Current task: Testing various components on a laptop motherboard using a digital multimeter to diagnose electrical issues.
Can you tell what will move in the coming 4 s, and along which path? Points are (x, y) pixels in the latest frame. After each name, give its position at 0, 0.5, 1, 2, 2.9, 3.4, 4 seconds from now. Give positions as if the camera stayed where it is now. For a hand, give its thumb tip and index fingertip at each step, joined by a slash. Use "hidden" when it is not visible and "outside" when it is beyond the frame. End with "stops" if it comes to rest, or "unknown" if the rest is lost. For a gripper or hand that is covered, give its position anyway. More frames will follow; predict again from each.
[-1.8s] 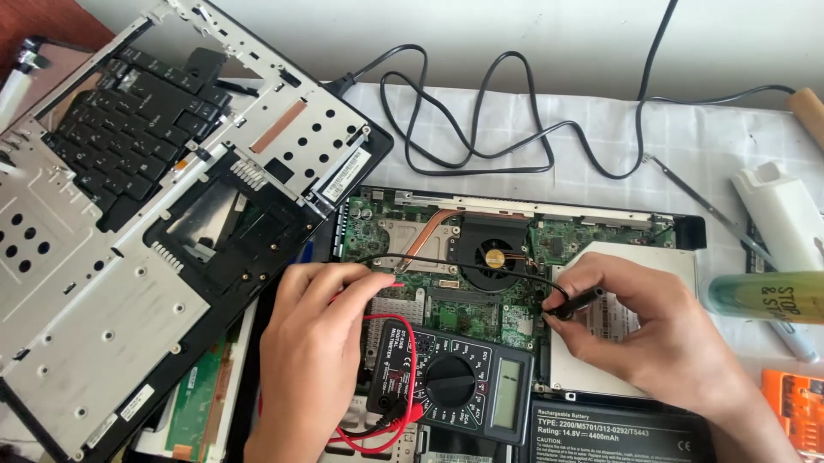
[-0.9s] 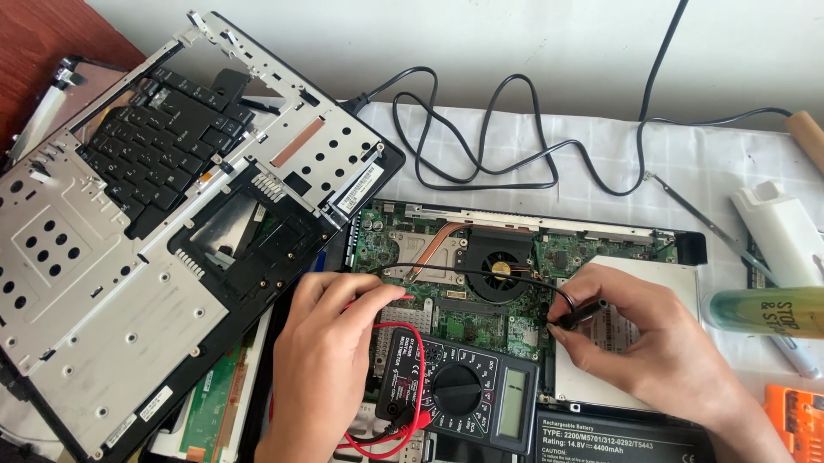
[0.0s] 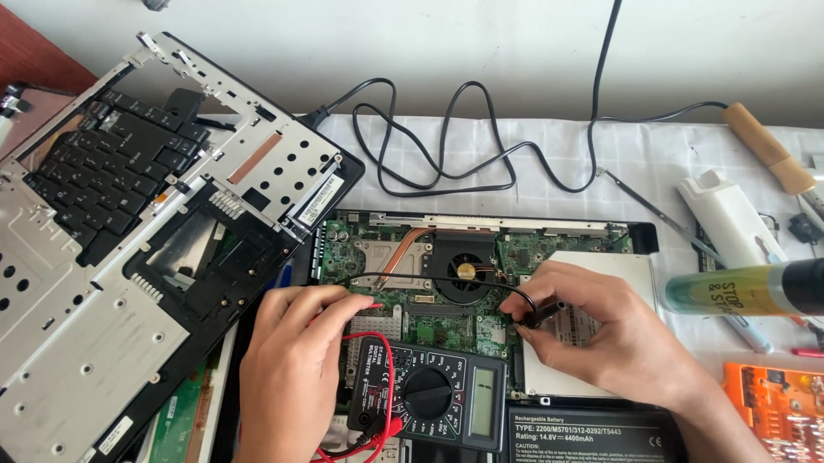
black multimeter probe: (541, 314) (540, 314) (540, 311) (541, 311) (540, 319) (539, 316) (542, 265)
right hand: (525, 330)/(516, 303) (522, 329)/(513, 319) (523, 330)/(512, 316) (524, 331)/(517, 317) (523, 332)/(522, 328) (524, 332)/(517, 325) (534, 299)/(536, 295)

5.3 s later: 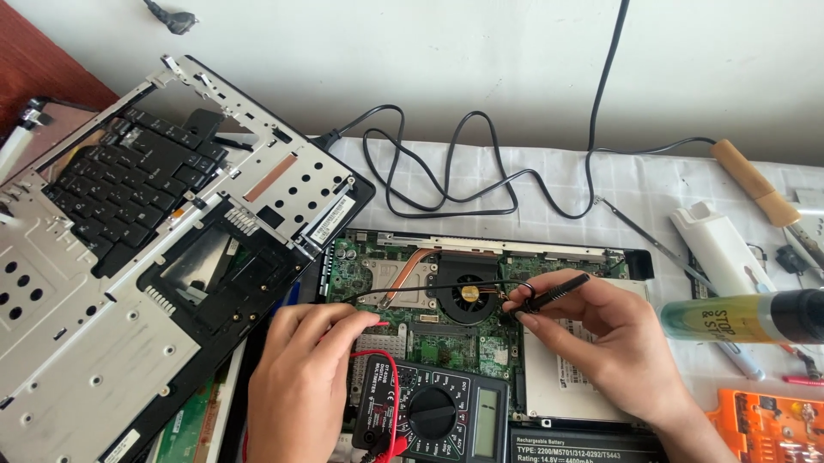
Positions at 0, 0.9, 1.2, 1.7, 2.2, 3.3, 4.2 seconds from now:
black multimeter probe: (554, 293) (490, 277) (488, 283) (484, 298) (484, 305) (485, 312) (542, 288)
right hand: (529, 323)/(527, 294) (473, 306)/(486, 281) (463, 309)/(481, 288) (458, 320)/(474, 304) (455, 325)/(469, 308) (460, 333)/(470, 314) (520, 320)/(532, 291)

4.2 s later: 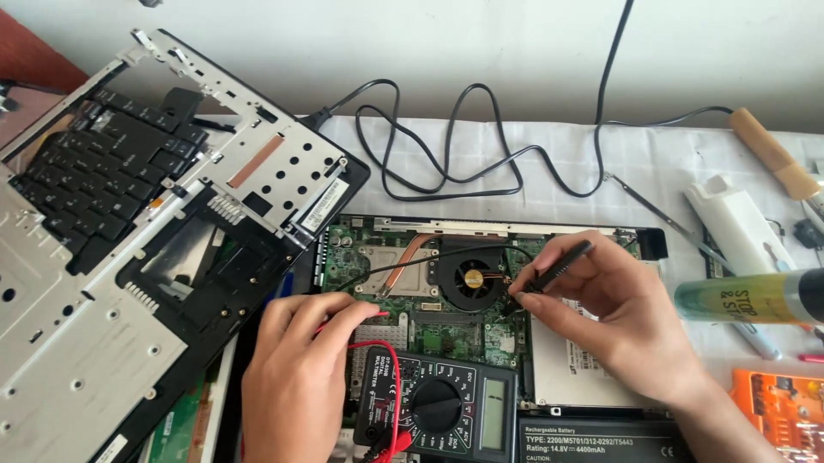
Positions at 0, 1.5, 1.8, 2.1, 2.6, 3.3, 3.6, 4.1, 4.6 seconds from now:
black multimeter probe: (554, 270) (572, 384) (576, 423) (567, 439) (560, 427) (560, 407) (557, 410) (557, 410) (561, 401)
left hand: (337, 330)/(369, 312) (360, 320)/(380, 303) (353, 322)/(381, 308) (348, 326)/(376, 306) stops
right hand: (530, 304)/(542, 274) (548, 404)/(553, 401) (553, 432)/(545, 432) (553, 426)/(540, 446) (540, 427)/(534, 438) (534, 422)/(536, 425) (537, 423)/(535, 428) (540, 431)/(535, 432) (542, 424)/(540, 424)

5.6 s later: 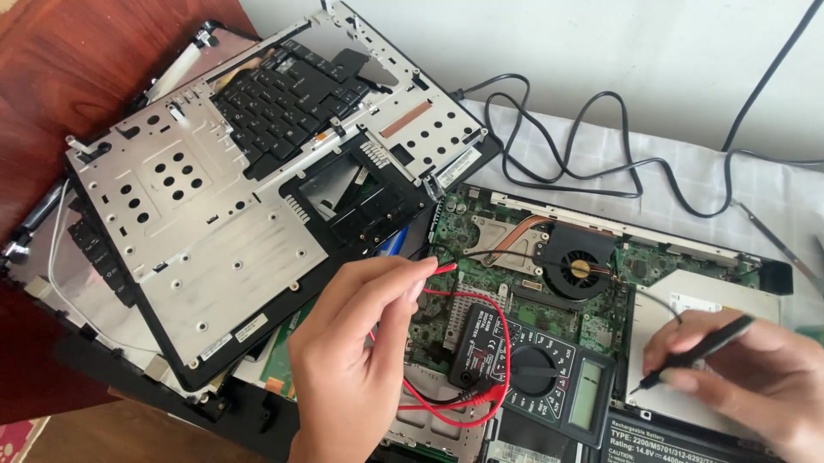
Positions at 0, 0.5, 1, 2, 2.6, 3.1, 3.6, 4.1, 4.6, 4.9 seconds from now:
red multimeter probe: (443, 269) (486, 268) (454, 241) (479, 253) (524, 263) (505, 269) (498, 273) (486, 275) stops
black multimeter probe: (695, 352) (690, 258) (760, 261) (724, 265) (689, 267) (673, 271) (672, 273) (673, 271) (686, 272) (689, 271)
left hand: (403, 285)/(432, 265) (456, 273)/(475, 260) (424, 252)/(446, 239) (453, 254)/(469, 247) (497, 259)/(515, 259) (482, 269)/(500, 259) (460, 277)/(493, 266) (436, 287)/(483, 266) (438, 283)/(480, 267) (438, 284)/(476, 273)
right hand: (676, 389)/(664, 348) (660, 293)/(675, 253) (727, 274)/(760, 247) (678, 291)/(712, 259) (654, 295)/(696, 297) (642, 297)/(674, 305) (645, 299)/(672, 306) (644, 299)/(669, 300) (658, 294)/(671, 278) (661, 289)/(673, 274)

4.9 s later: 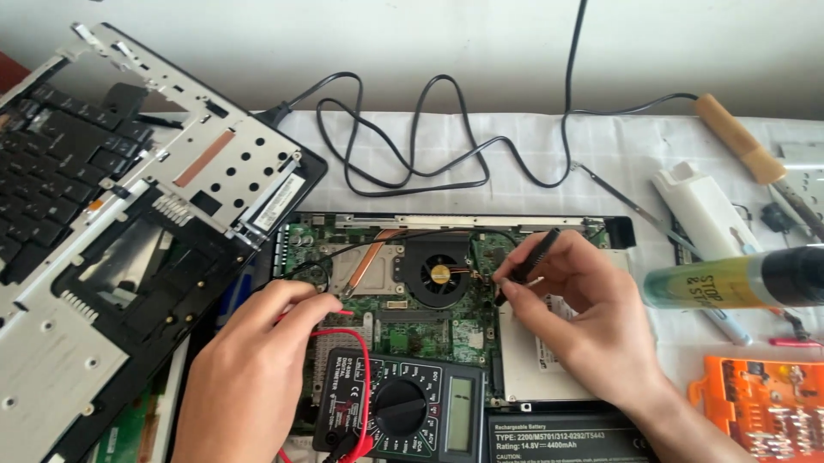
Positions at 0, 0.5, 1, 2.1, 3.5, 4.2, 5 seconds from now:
black multimeter probe: (529, 262) (520, 278) (517, 313) (517, 338) stops
left hand: (297, 335)/(337, 311) (304, 325)/(337, 308) (305, 325)/(335, 307) (292, 337)/(334, 307) (291, 339)/(335, 310) (281, 347)/(328, 312) (284, 344)/(328, 313)
right hand: (509, 286)/(516, 269) (498, 307)/(509, 301) (500, 326)/(499, 330) (501, 343)/(500, 350) (497, 341)/(501, 350) stops

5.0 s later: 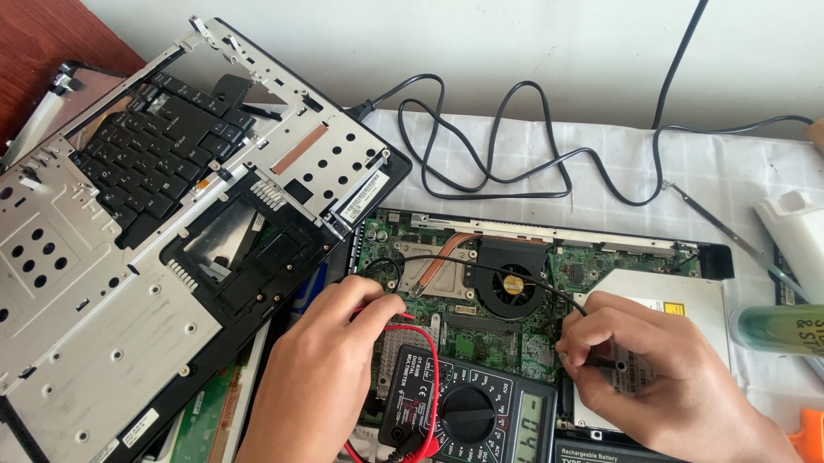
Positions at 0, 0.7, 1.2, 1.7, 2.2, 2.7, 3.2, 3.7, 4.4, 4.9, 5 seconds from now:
red multimeter probe: (403, 314) (395, 313) (395, 313) (395, 312) (401, 299) (409, 290) (411, 307) (405, 304) (409, 310) stops
left hand: (352, 333)/(396, 308) (337, 337)/(387, 304) (339, 339)/(386, 306) (340, 338)/(387, 305) (348, 325)/(392, 295) (366, 307)/(399, 285) (360, 326)/(403, 302) (354, 328)/(401, 306) stops

